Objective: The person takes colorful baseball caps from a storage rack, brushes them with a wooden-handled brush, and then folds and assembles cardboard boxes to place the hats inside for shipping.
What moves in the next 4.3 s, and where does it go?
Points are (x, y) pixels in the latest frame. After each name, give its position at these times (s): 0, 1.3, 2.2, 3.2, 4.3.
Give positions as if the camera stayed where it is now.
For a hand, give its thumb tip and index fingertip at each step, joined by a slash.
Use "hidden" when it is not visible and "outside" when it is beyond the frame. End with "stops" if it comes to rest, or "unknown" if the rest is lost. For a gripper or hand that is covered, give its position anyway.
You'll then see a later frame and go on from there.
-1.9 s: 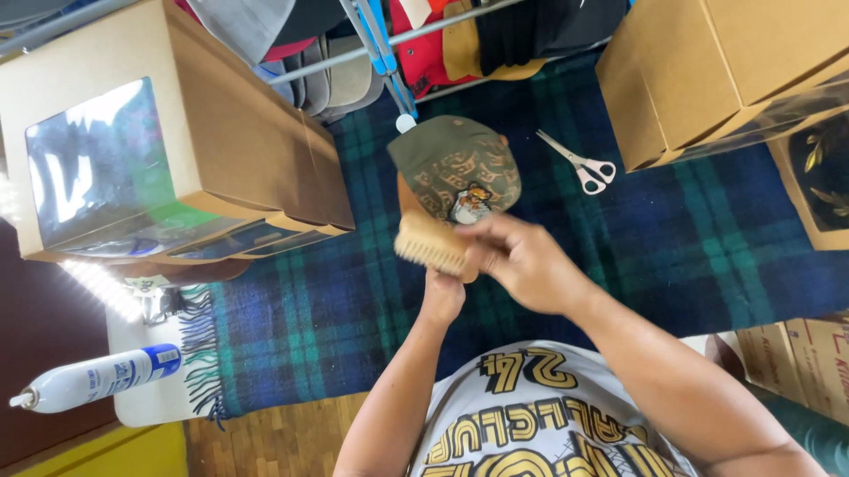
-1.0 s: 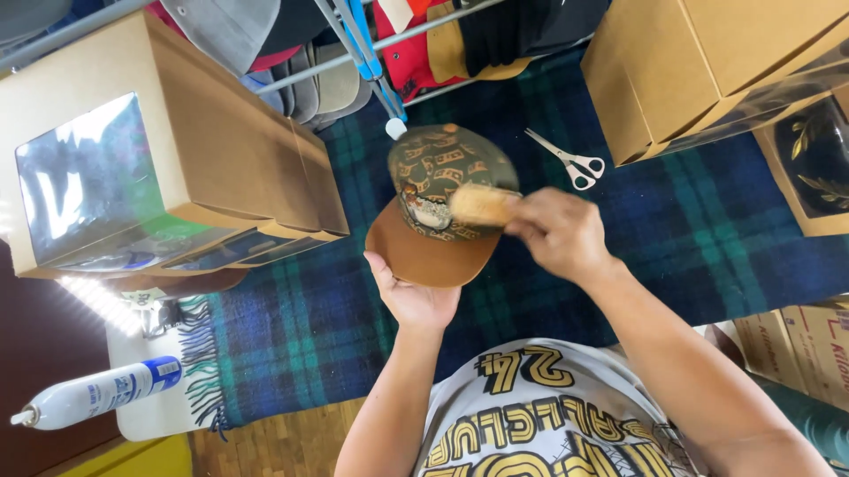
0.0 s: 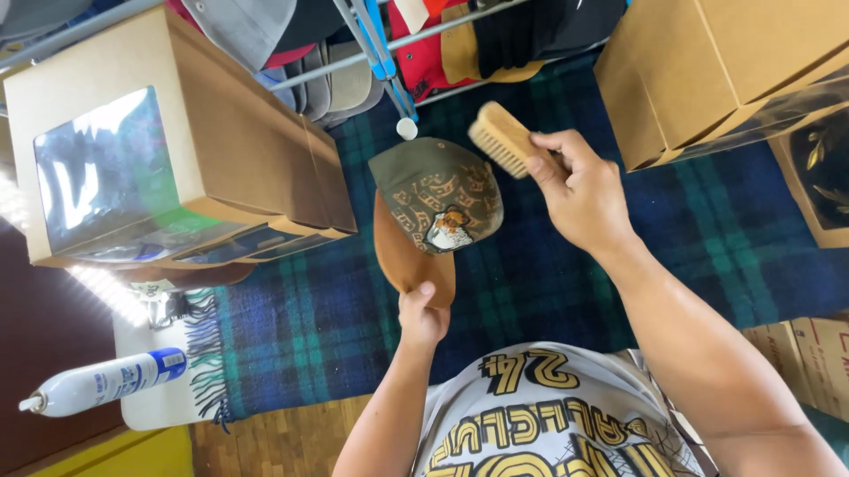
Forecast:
olive patterned baseball cap with brown brim: (431, 212) (493, 222) (485, 223) (476, 225) (490, 255)
wooden-handled brush: (523, 152) (557, 195) stops
left hand: (435, 282)/(420, 241) (427, 234)/(400, 197) (493, 249)/(482, 231) (478, 216)/(470, 211) (459, 217)/(475, 218)
right hand: (529, 154)/(531, 142) (540, 218)/(539, 204) (514, 230)/(512, 215) (487, 248)/(498, 257) (504, 262)/(508, 266)

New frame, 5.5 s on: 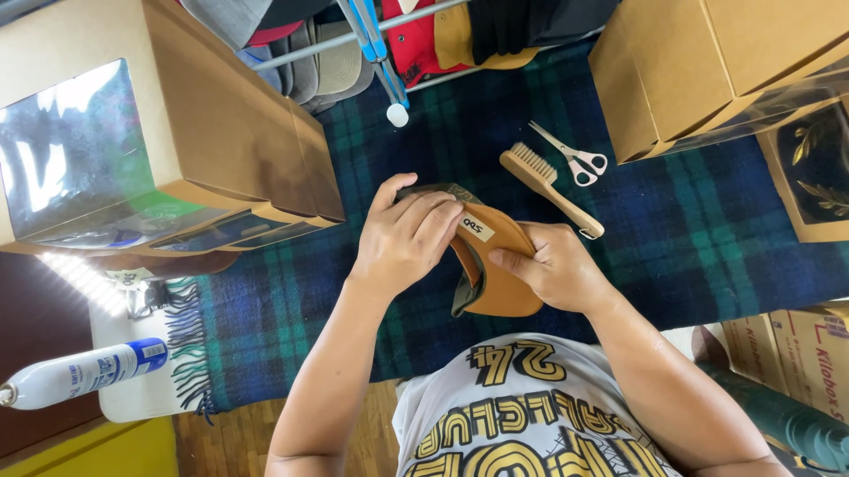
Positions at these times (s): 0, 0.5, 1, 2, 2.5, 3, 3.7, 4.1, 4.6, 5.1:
olive patterned baseball cap with brown brim: (480, 252) (483, 258) (486, 261) (474, 189) (454, 217) (465, 196) stops
wooden-handled brush: (549, 188) (549, 188) (549, 188) (549, 188) (549, 188) (567, 175) (610, 178) stops
small white price sticker: (475, 227) (475, 225) (477, 225) (468, 280) (390, 241) (395, 227) (401, 210) (375, 232) (349, 264) (142, 318)
left hand: (460, 210)/(459, 208) (451, 208)/(464, 205) (461, 219)/(462, 227) (457, 282)/(463, 284) (433, 260)/(389, 246) (450, 243)/(403, 201) (445, 243)/(404, 213) (382, 227)/(379, 226) (373, 252)/(361, 253) (173, 296)/(167, 304)
right hand: (496, 257)/(501, 264) (496, 257)/(508, 266) (499, 253)/(501, 256) (494, 224)/(502, 216) (451, 310)/(454, 267) (579, 197)/(560, 185) (492, 256)/(509, 204) (491, 259)/(507, 206) (490, 262)/(504, 211) (491, 263)/(502, 212)

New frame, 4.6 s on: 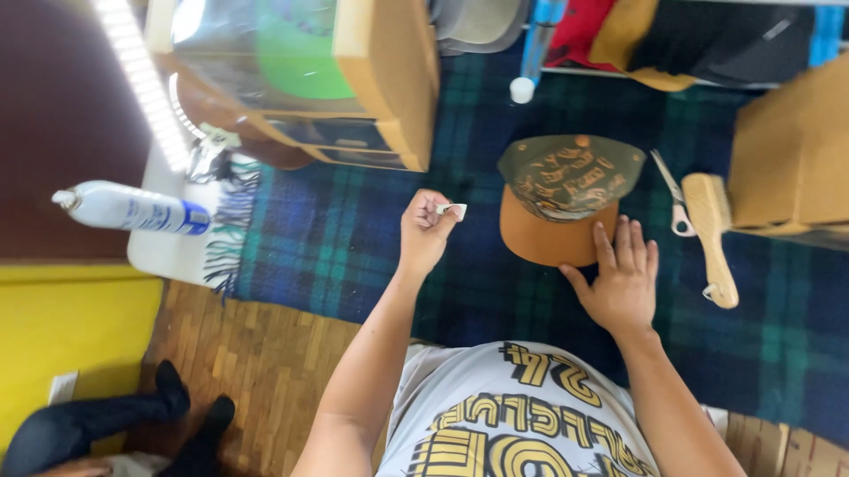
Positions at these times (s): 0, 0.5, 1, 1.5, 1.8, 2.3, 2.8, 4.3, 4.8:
olive patterned baseball cap with brown brim: (565, 196) (565, 196) (565, 196) (565, 196) (565, 196) (586, 169) (603, 174) (652, 130) (652, 130)
small white price sticker: (454, 211) (259, 175) (203, 139) hidden hidden hidden hidden hidden hidden
left hand: (454, 210)/(442, 206) (254, 171)/(245, 177) (215, 131)/(192, 137) (395, 202)/(390, 212) (516, 235)/(492, 214) (529, 204)/(532, 204) (536, 210)/(537, 214) (546, 244)/(508, 188) (548, 242)/(510, 185)
right hand: (560, 268)/(598, 224) (561, 269)/(596, 225) (560, 269)/(593, 222) (561, 263)/(601, 222) (564, 265)/(607, 224) (591, 249)/(625, 216) (611, 256)/(638, 229) unknown

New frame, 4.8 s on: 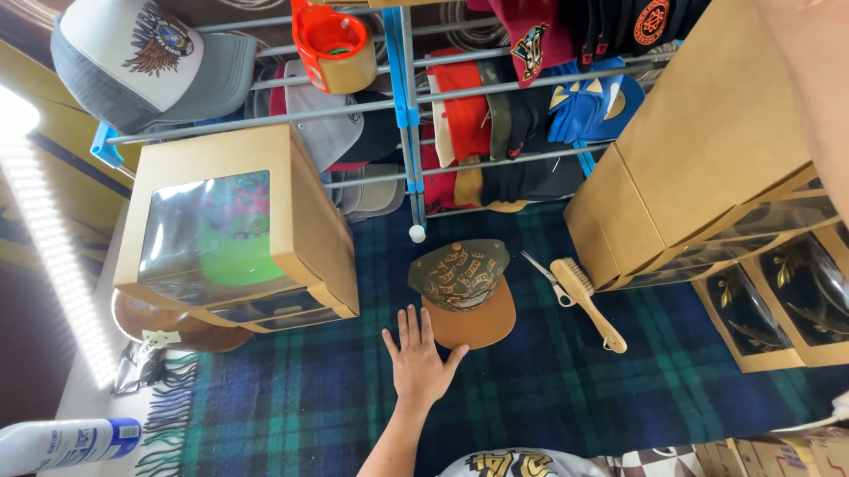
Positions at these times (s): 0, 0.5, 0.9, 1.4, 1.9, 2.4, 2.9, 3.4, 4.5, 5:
kraft cardboard box with clear window: hidden hidden (568, 265) (496, 301) (482, 294) (498, 330) (500, 333) (490, 350) (518, 371) (568, 349)
left hand: (467, 344)/(422, 307) (460, 335)/(439, 306) (351, 358)/(436, 317) (412, 370)/(409, 340) (419, 342)/(373, 315) (352, 354)/(350, 316) (459, 358)/(435, 309) (406, 429)/(380, 332) (600, 439)/(566, 300) (562, 385)/(547, 371)

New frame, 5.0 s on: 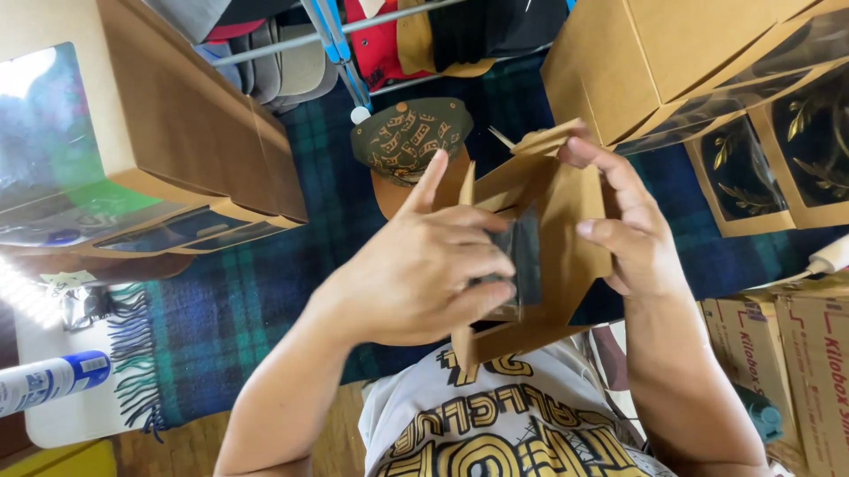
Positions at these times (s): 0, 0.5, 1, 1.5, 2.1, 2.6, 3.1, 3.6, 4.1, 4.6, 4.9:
kraft cardboard box with clear window: (524, 252) (523, 252) (530, 269) (492, 236) (496, 231) (493, 233) (481, 240) (478, 253) stops
left hand: (508, 304)/(496, 282) (478, 335)/(457, 261) (522, 339)/(500, 276) (496, 303)/(468, 255) (478, 255)/(464, 247) (471, 265)/(469, 260) (453, 214)/(423, 199) (466, 238)/(427, 204) (453, 224)/(411, 200) (449, 230)/(432, 196) (453, 222)/(441, 197)
right hand: (581, 231)/(574, 146) (585, 300)/(544, 273) (543, 357)/(555, 360) (511, 323)/(527, 309) (503, 275)/(525, 251) (487, 270)/(505, 249) (475, 266)/(485, 251) (482, 148)/(474, 141) (452, 230)/(464, 176) (473, 226)/(480, 195) (477, 231)/(485, 217)

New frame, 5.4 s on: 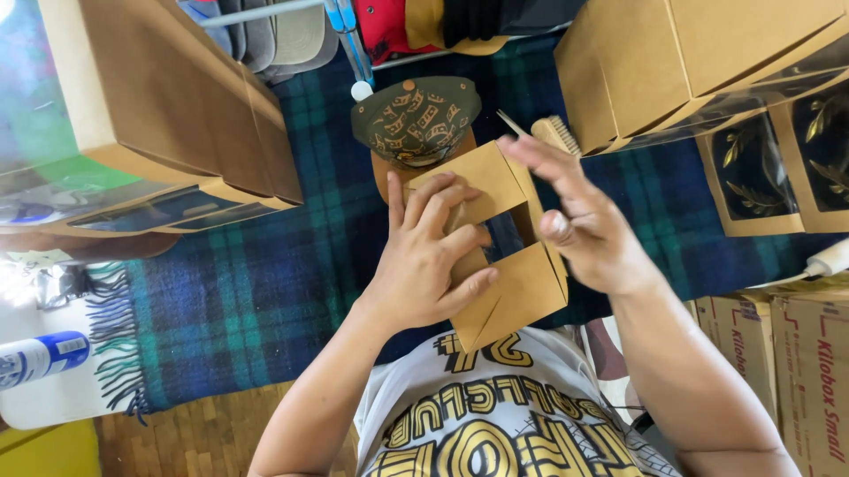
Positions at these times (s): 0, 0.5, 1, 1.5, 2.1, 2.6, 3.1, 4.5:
kraft cardboard box with clear window: (491, 244) (486, 248) (486, 246) (485, 249) (430, 263) (388, 276) (433, 294) (418, 224)
left hand: (499, 271)/(481, 248) (494, 287)/(479, 250) (481, 271)/(457, 227) (472, 255)/(437, 177) (381, 271)/(370, 222) (309, 299)/(319, 261) (333, 237)/(350, 237) (379, 279)/(348, 199)
right hand: (546, 223)/(509, 159) (481, 220)/(481, 176) (477, 222)/(474, 189) (493, 204)/(504, 138) (517, 216)/(529, 194) (488, 241)/(483, 202) (546, 259)/(522, 224) (492, 275)/(491, 223)

